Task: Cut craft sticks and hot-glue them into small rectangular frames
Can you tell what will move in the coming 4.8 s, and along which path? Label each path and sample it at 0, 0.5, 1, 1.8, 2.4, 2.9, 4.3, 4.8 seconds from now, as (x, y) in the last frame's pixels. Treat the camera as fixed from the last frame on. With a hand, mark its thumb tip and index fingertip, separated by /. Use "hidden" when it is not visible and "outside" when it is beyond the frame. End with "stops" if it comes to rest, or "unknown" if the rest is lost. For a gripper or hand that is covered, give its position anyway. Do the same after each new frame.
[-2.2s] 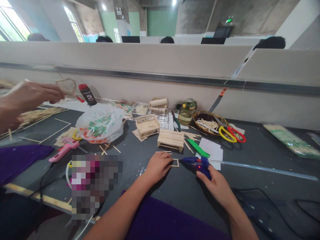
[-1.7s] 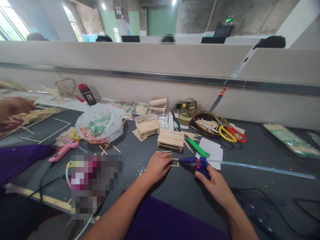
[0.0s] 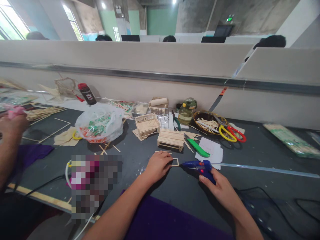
blue hot glue gun: (202, 167) (202, 167) (201, 167) (202, 167) (201, 167) (202, 167) (238, 167) (226, 164)
right hand: (202, 175)/(200, 171) (201, 175)/(199, 169) (201, 175)/(199, 169) (201, 175)/(200, 170) (202, 175)/(200, 170) (202, 175)/(201, 170) (232, 171)/(233, 170) (227, 170)/(228, 166)

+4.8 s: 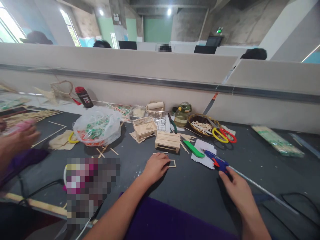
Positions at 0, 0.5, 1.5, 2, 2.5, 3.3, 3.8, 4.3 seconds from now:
right hand: (220, 169)/(222, 165) (182, 164)/(174, 163) (183, 168)/(173, 165) (183, 167)/(174, 164) (183, 167)/(173, 165) (182, 166)/(174, 164) (185, 164)/(178, 163) (183, 167)/(174, 164)

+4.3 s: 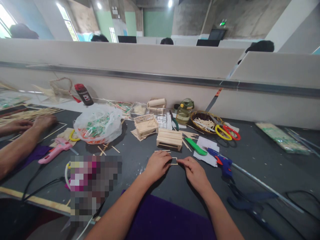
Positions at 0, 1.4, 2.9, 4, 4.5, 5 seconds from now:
blue hot glue gun: (223, 161) (223, 161) (240, 157) (182, 165) stops
left hand: (171, 165)/(173, 162) (157, 161)/(158, 161) stops
right hand: (185, 165)/(176, 162) (192, 160)/(186, 158) (239, 163)/(240, 162) (180, 175)/(180, 165) stops

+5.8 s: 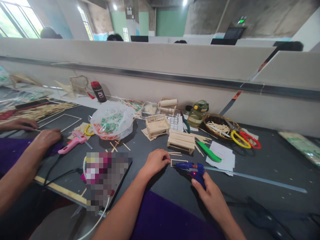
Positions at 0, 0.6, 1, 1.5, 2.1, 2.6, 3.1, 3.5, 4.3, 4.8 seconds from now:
blue hot glue gun: (194, 169) (195, 170) (194, 170) (194, 171) (193, 171) (194, 170) (194, 171) (194, 171) (194, 160) (191, 161)
right hand: (195, 179)/(194, 169) (195, 179)/(194, 170) (195, 180)/(195, 173) (195, 180)/(195, 173) (194, 180)/(195, 173) (195, 179)/(195, 173) (195, 180)/(195, 174) (195, 180)/(195, 175) (195, 168)/(196, 162) (192, 169)/(193, 163)

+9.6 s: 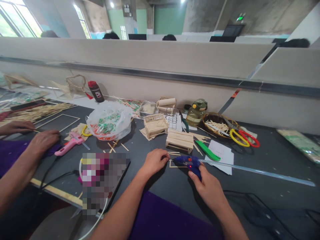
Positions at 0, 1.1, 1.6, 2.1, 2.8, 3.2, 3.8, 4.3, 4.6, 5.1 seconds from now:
blue hot glue gun: (190, 163) (238, 170) stops
small rectangular stick frame: (178, 164) (179, 164) (176, 164) (175, 163) (175, 163) (176, 164) (173, 161) (172, 160) (174, 163) (179, 162)
left hand: (166, 159)/(170, 160) (166, 168)/(168, 161) (168, 168)/(168, 160) (168, 167)/(168, 161) (168, 166)/(168, 161) (169, 167)/(168, 161) (170, 166)/(170, 161) (171, 166)/(171, 161) (170, 166)/(170, 160) (166, 161)/(169, 162)
right hand: (193, 171)/(194, 165) (233, 177)/(234, 168) (177, 164)/(174, 166) (176, 164)/(171, 163) (177, 167)/(169, 165) (177, 161)/(175, 163) (172, 161)/(174, 164) (174, 161)/(174, 165) (177, 156)/(178, 161) (193, 160)/(190, 163)

